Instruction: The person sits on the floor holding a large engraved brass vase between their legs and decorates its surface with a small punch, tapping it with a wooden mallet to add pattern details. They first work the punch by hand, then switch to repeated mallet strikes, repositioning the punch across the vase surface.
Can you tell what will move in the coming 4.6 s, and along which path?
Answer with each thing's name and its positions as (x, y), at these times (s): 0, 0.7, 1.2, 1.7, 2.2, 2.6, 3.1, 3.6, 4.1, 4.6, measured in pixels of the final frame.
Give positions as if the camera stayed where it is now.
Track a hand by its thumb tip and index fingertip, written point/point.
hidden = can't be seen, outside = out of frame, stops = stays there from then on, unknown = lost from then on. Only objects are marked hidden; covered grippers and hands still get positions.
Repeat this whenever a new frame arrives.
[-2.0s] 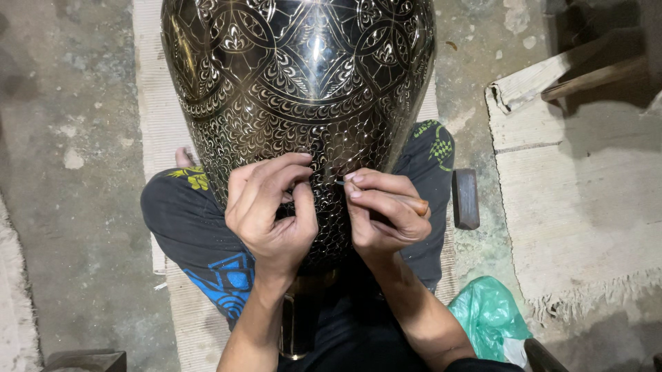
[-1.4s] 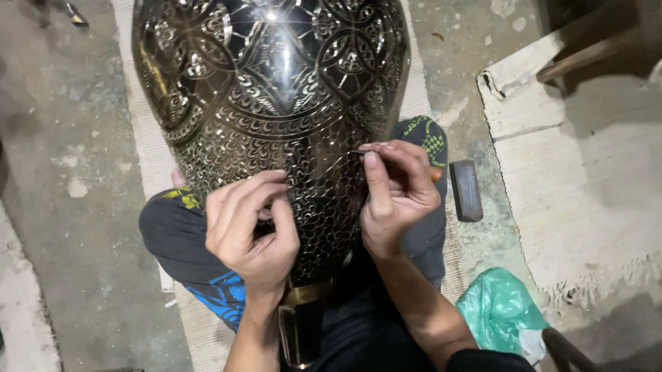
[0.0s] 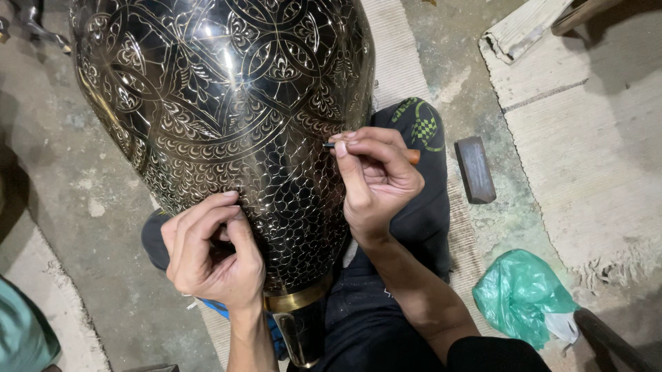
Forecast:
large black engraved brass vase: (243, 134) (244, 146) (251, 142) (254, 141) (255, 145) (255, 144) (261, 143) (264, 138) (267, 140) (268, 141)
small metal punch with orange handle: (372, 151) (372, 166) (377, 160) (380, 156) (380, 160) (382, 162) (387, 164) stops
left hand: (231, 209)/(234, 206) (233, 219)/(235, 216) (239, 214)/(240, 213) (244, 214)/(246, 213) (244, 216)/(246, 216) (245, 216)/(247, 216) (249, 215)/(252, 212) (254, 210)/(257, 208) (258, 212)/(259, 210) (260, 211)/(261, 210)
right hand: (340, 146)/(347, 145) (338, 159)/(344, 165) (342, 155)/(351, 160) (342, 153)/(352, 156) (341, 157)/(352, 163) (344, 160)/(353, 166) unknown

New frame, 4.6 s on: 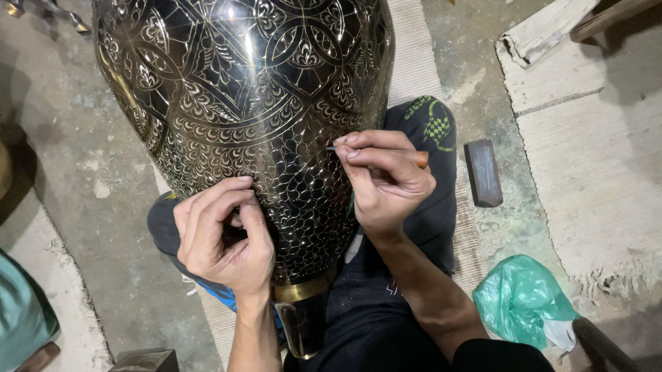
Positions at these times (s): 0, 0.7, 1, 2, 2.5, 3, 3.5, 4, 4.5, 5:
large black engraved brass vase: (258, 124) (259, 124) (260, 123) (262, 122) (265, 124) (271, 123) stops
small metal punch with orange handle: (379, 153) (380, 154) (379, 155) (383, 158) (382, 158) (384, 157) (385, 159) (386, 157) (389, 165) (391, 166)
left hand: (248, 193)/(248, 191) (248, 191)/(249, 190) (251, 191)/(251, 189) (253, 192)/(255, 188) (255, 192)/(257, 191) (261, 192)/(264, 190) stops
right hand: (340, 148)/(348, 153) (341, 151)/(350, 158) (343, 150)/(352, 155) (345, 151)/(353, 157) (345, 152)/(354, 157) (344, 149)/(353, 154) (345, 154)/(354, 160) (343, 154)/(353, 162) (358, 157)/(366, 153) (359, 156)/(365, 158)

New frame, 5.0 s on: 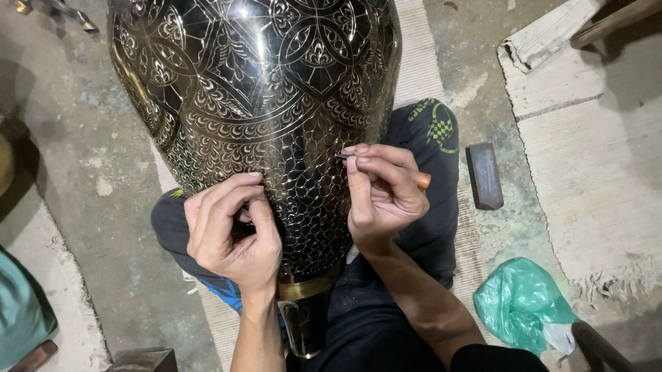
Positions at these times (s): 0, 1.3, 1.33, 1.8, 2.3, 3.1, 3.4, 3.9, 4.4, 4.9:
small metal punch with orange handle: (384, 168) (383, 171) (383, 171) (385, 171) (374, 164) (365, 166) (363, 168) (369, 169) (366, 172) (375, 180)
left hand: (255, 190)/(259, 188) (261, 190)/(266, 188) (261, 190)/(266, 188) (264, 189)/(270, 186) stops
right hand: (352, 158)/(358, 159) (347, 161)/(352, 169) (346, 161)/(352, 170) (351, 161)/(355, 167) (339, 156)/(346, 154) (329, 158)/(331, 161) (327, 160)/(329, 164) (334, 160)/(339, 163) (331, 163)/(336, 168) (343, 172)/(353, 172)

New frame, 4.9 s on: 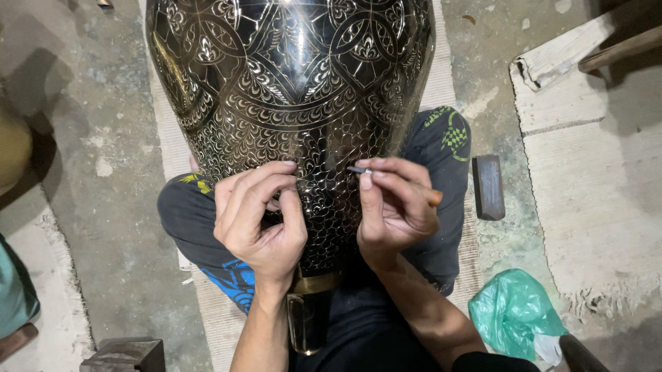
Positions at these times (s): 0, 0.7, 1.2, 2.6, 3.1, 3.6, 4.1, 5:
small metal punch with orange handle: (395, 183) (391, 181) (381, 187) (380, 189) (377, 193) (382, 195) stops
right hand: (362, 171)/(375, 173) (354, 168)/(361, 174) (344, 174)/(352, 181) (342, 177)/(352, 185) (339, 180)/(346, 189) (344, 181)/(353, 191) (346, 184)/(356, 194) (347, 186)/(356, 196)

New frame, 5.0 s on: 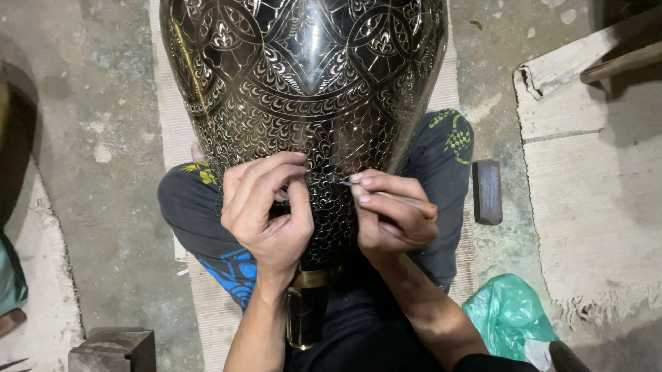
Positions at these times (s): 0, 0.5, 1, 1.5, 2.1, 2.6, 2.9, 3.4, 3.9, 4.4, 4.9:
left hand: (294, 170)/(302, 169) (292, 168)/(300, 167) (294, 169)/(302, 167) (294, 169)/(302, 167) (288, 168)/(294, 165) (286, 169)/(292, 167) (287, 172)/(292, 170) (286, 173)/(292, 171) (282, 171)/(289, 170) stops

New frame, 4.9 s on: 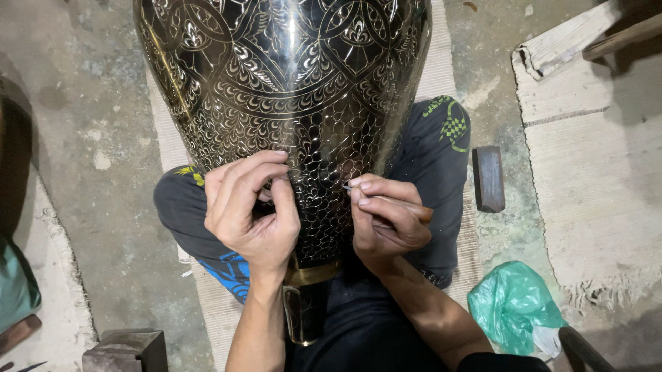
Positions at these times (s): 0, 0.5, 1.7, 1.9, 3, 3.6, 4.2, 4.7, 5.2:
small metal punch with orange handle: (388, 200) (388, 197) (390, 194) (390, 195) (391, 188) (390, 189) (388, 190) (387, 189) (393, 179)
left hand: (277, 169)/(283, 167) (273, 171)/(280, 168) (268, 173)/(275, 170) (267, 172)/(274, 169) (264, 173)/(271, 171) (267, 174)/(272, 170) (267, 173)/(274, 170) (266, 172)/(272, 169) (263, 175)/(269, 172)
right hand: (351, 189)/(362, 200) (356, 187)/(366, 193) (356, 185)/(367, 194) (357, 185)/(367, 194) (359, 179)/(367, 186) (359, 178)/(365, 184) (355, 181)/(360, 188) (355, 182)/(360, 190) (358, 178)/(365, 186)

